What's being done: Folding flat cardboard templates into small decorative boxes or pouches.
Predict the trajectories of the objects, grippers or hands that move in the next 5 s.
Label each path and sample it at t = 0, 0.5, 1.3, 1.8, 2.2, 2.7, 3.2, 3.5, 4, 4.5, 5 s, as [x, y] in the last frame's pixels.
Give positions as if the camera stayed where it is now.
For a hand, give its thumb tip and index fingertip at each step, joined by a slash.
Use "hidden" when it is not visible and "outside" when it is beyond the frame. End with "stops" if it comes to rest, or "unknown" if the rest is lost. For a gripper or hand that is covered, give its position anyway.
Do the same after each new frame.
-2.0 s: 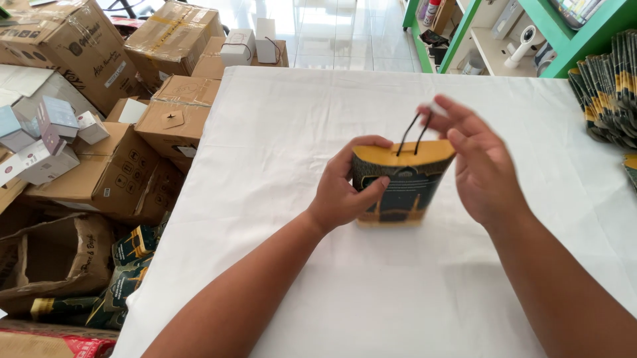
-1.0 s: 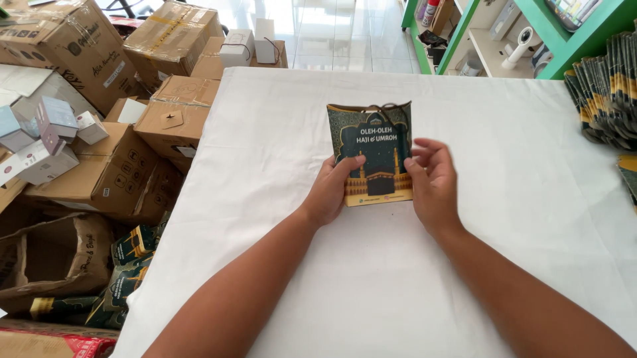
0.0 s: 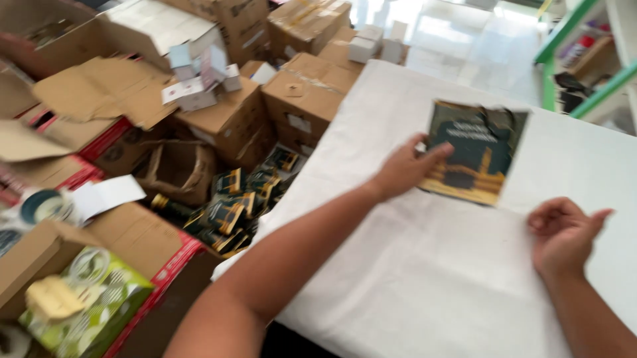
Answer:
green and gold gift box with cord handle: [475, 152] [209, 156] hidden hidden hidden hidden hidden hidden hidden hidden hidden
green and gold gift box with cord handle: outside outside outside outside outside outside [519, 149] [517, 148] [509, 167] [533, 139] [523, 144]
left hand: [450, 148]/[439, 150] [200, 156]/[196, 165] [470, 171]/[475, 151] [525, 250]/[536, 232] [502, 235]/[513, 218] [513, 185]/[516, 177] [479, 145]/[479, 151] [484, 145]/[479, 150] [457, 132]/[461, 120] [482, 149]/[488, 151] [483, 151]/[488, 136]

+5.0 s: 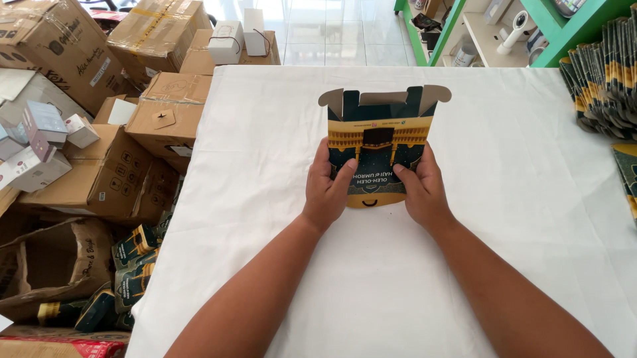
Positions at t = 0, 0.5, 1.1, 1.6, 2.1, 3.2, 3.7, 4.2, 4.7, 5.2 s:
green and gold gift box with cord handle: [378, 147] [377, 158] [383, 162] [383, 168] [385, 177] [385, 169] [380, 167] [382, 167] [376, 172] [396, 168]
left hand: [352, 158]/[352, 140] [393, 198]/[343, 121] [385, 190]/[345, 126] [394, 193]/[346, 153] [358, 176]/[363, 167] [394, 198]/[395, 173] [382, 195]/[384, 173] [381, 193]/[381, 178] [337, 161]/[321, 111] [392, 204]/[389, 161]
right hand: [399, 165]/[397, 139] [386, 195]/[405, 131] [381, 192]/[417, 157] [389, 179]/[394, 153] [403, 179]/[415, 161] [396, 207]/[426, 167] [395, 193]/[397, 162] [397, 187]/[411, 170] [388, 190]/[415, 165] [412, 164]/[409, 155]

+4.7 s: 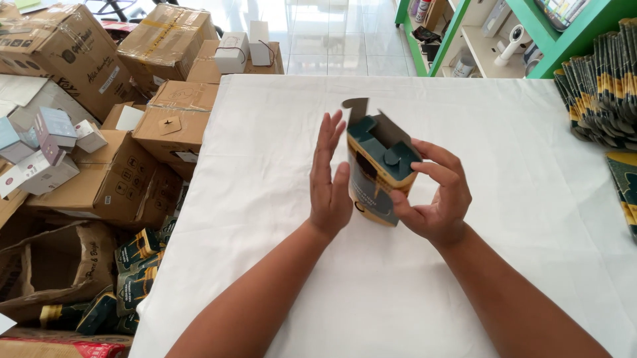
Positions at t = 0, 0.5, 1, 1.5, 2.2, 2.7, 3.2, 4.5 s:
green and gold gift box with cord handle: [378, 171] [395, 168] [387, 169] [387, 171] [387, 162] [396, 154] [392, 162] [392, 164]
left hand: [341, 163]/[326, 116] [393, 205]/[391, 164] [400, 208]/[407, 184] [395, 205]/[389, 183] [397, 200]/[370, 169] [370, 175]/[361, 169] [386, 180]/[374, 168] [385, 184]/[378, 173]
right hand: [390, 192]/[416, 168] [412, 167]/[409, 158] [410, 187]/[411, 180] [403, 190]/[409, 179] [404, 213]/[393, 179] [398, 195]/[414, 163] [391, 165]/[397, 170] [390, 175]/[402, 185]

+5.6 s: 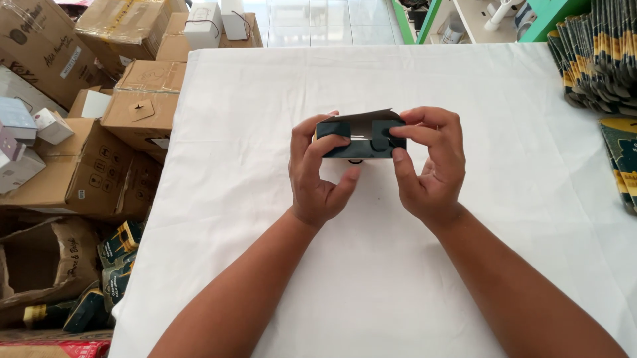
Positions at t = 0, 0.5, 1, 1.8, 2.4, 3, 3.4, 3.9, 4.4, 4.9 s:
green and gold gift box with cord handle: [361, 137] [369, 144] [375, 137] [384, 154] [377, 141] [380, 137] [368, 142] [371, 145] [380, 174] [357, 141]
left hand: [356, 166]/[347, 142] [374, 165]/[371, 157] [383, 153]/[377, 138] [384, 167]/[378, 165] [378, 156]/[372, 157] [360, 131]/[363, 115] [345, 122]/[341, 92] [398, 195]/[365, 124] [390, 221]/[375, 172] [375, 185]/[349, 131]
right hand: [397, 151]/[394, 135] [387, 145]/[389, 128] [391, 146]/[393, 123] [384, 180]/[393, 135] [388, 161]/[386, 143] [423, 131]/[418, 116] [394, 149]/[428, 105] [397, 148]/[395, 122] [399, 140]/[398, 124] [387, 148]/[385, 102]

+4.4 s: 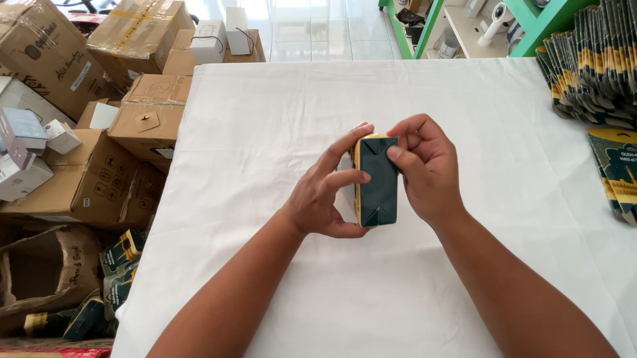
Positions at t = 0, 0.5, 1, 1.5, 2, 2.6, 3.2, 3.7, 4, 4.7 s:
green and gold gift box with cord handle: [374, 180] [351, 149] [361, 150] [365, 155] [355, 165] [353, 165] [353, 166] [352, 164] [347, 153] [366, 158]
left hand: [384, 225]/[368, 178] [369, 190]/[343, 139] [376, 195]/[362, 161] [375, 196]/[362, 136] [376, 207]/[346, 121] [375, 208]/[342, 125] [379, 209]/[342, 128] [383, 205]/[342, 129] [372, 177]/[322, 126] [350, 187]/[331, 151]
right hand: [392, 148]/[391, 134] [379, 155]/[377, 113] [369, 168]/[367, 118] [359, 167]/[373, 121] [353, 179]/[356, 141] [364, 164]/[377, 137] [365, 160]/[370, 141] [363, 159]/[363, 140] [341, 180]/[379, 122] [383, 178]/[398, 142]

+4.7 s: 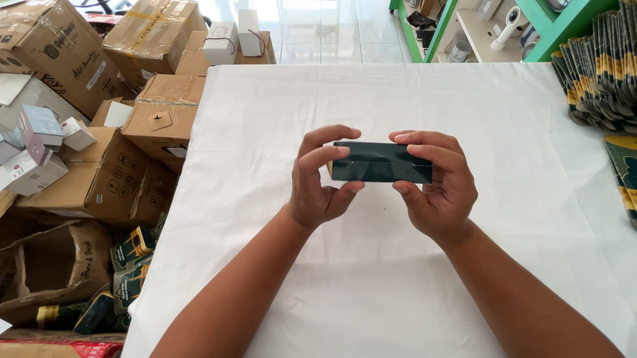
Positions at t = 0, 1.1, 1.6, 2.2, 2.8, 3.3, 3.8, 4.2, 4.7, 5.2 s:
green and gold gift box with cord handle: [380, 162] [372, 105] [412, 119] [369, 156] [371, 159] [366, 164] [367, 167] [368, 166] stops
left hand: [363, 190]/[345, 154] [320, 128]/[303, 98] [366, 163]/[324, 112] [386, 178]/[333, 115] [391, 182]/[339, 122] [373, 171]/[354, 130] [353, 162]/[356, 144] [348, 158]/[345, 148] [355, 162]/[345, 154] [352, 154]/[333, 139]
right hand: [397, 182]/[412, 146] [382, 200]/[366, 204] [447, 130]/[464, 110] [414, 147]/[392, 124] [404, 141]/[415, 118] [386, 162]/[393, 130] [389, 165]/[390, 133] [395, 158]/[394, 145] [396, 161]/[406, 143] [394, 160]/[420, 137]

